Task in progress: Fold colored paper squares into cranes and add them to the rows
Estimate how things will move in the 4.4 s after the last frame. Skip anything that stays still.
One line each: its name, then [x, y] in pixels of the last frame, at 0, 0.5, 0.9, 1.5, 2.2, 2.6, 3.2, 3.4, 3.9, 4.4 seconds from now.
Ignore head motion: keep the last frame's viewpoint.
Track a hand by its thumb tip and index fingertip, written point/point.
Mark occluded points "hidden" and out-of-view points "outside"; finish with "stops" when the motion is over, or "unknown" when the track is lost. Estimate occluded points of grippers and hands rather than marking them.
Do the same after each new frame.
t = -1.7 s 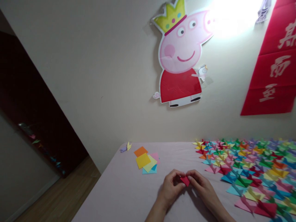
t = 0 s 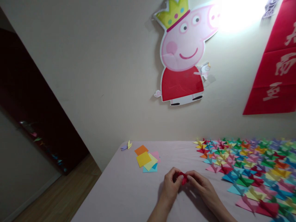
left hand: [182, 177]/[182, 178] [184, 177]/[183, 178] [185, 177]/[185, 180] [184, 175]/[183, 179] [182, 174]/[183, 180] [191, 180]/[185, 172] unknown
right hand: [187, 176]/[185, 179] [186, 177]/[185, 178] [185, 178]/[187, 179] [186, 177]/[185, 180] [185, 178]/[187, 184] [188, 174]/[189, 180] [188, 179]/[185, 180] [188, 179]/[185, 182] [188, 176]/[186, 175] [190, 173]/[191, 179]

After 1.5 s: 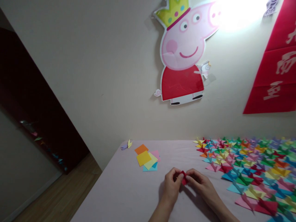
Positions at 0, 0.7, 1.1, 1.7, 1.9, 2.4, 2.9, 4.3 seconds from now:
left hand: [184, 173]/[183, 178] [182, 172]/[183, 178] [190, 179]/[185, 171] unknown
right hand: [185, 176]/[185, 179] [184, 177]/[186, 183] [188, 173]/[189, 178] [188, 178]/[185, 179] [188, 178]/[185, 180] [188, 174]/[186, 174] [190, 172]/[191, 178] [190, 170]/[190, 179]

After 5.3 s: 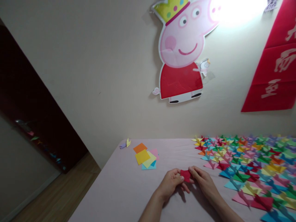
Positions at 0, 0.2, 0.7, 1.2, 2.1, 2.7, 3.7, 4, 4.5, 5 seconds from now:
red origami paper: [185, 176] [183, 172] [183, 171] [184, 176] [180, 171] [180, 173] [180, 172] stops
left hand: [187, 177]/[185, 176] [184, 173]/[180, 173] [181, 179]/[183, 177] [182, 174]/[184, 174] [183, 175]/[182, 170] [185, 178]/[183, 174] [183, 174]/[182, 174] [183, 173]/[183, 175] [182, 171]/[182, 175] [181, 171]/[181, 173]
right hand: [188, 168]/[191, 178] [190, 166]/[188, 172] [186, 170]/[186, 165] [185, 171]/[187, 171] [184, 174]/[183, 176] [184, 171]/[186, 176] [183, 174]/[184, 176] [183, 175]/[184, 176] [183, 173]/[183, 174] [185, 172]/[183, 174]

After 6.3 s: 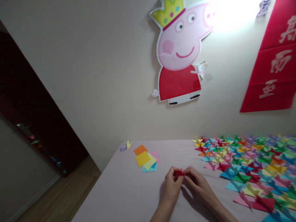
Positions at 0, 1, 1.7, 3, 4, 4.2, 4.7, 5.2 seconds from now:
red origami paper: [179, 173] [183, 175] [181, 177] [184, 178] [185, 177] [184, 176] [181, 174] [182, 174]
left hand: [181, 178]/[182, 175] [185, 180]/[182, 171] [185, 181]/[184, 172] [182, 176]/[182, 169] [187, 175]/[185, 180] [185, 175]/[183, 180] [183, 174]/[180, 171] [182, 174]/[180, 172]
right hand: [184, 175]/[182, 178] [183, 177]/[181, 176] [184, 175]/[183, 178] [185, 173]/[185, 177] [188, 170]/[191, 178] [187, 171]/[187, 173] [184, 176]/[183, 176] [185, 175]/[183, 176]

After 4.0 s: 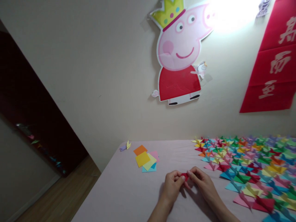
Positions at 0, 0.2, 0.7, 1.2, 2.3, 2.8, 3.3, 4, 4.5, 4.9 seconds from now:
red origami paper: [185, 177] [184, 176] [181, 174] [182, 175] [182, 175] [183, 174] [182, 174] [181, 175] [182, 175] [182, 172]
left hand: [187, 176]/[185, 181] [185, 175]/[183, 181] [183, 174]/[180, 172] [182, 174]/[180, 173] [183, 179]/[181, 175] [181, 180]/[181, 176] [182, 178]/[183, 175] [180, 177]/[182, 177] [180, 174]/[182, 177] [179, 170]/[180, 173]
right hand: [188, 170]/[191, 179] [187, 171]/[187, 173] [184, 176]/[183, 176] [184, 176]/[183, 177] [185, 175]/[184, 175] [185, 176]/[184, 176] [187, 175]/[187, 178] [185, 175]/[186, 179] [187, 172]/[187, 176] [183, 173]/[182, 177]

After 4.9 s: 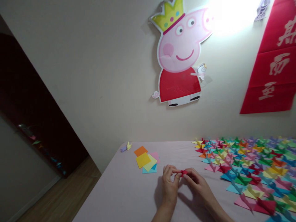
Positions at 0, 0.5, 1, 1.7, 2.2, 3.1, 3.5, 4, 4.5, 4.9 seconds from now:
left hand: [179, 171]/[180, 174] [182, 177]/[183, 174] [185, 175]/[184, 180] [184, 175]/[183, 178] [183, 175]/[183, 179] [182, 177]/[182, 176] [181, 175]/[181, 177] [182, 175]/[182, 177] [183, 178]/[183, 180] [181, 176]/[182, 179]

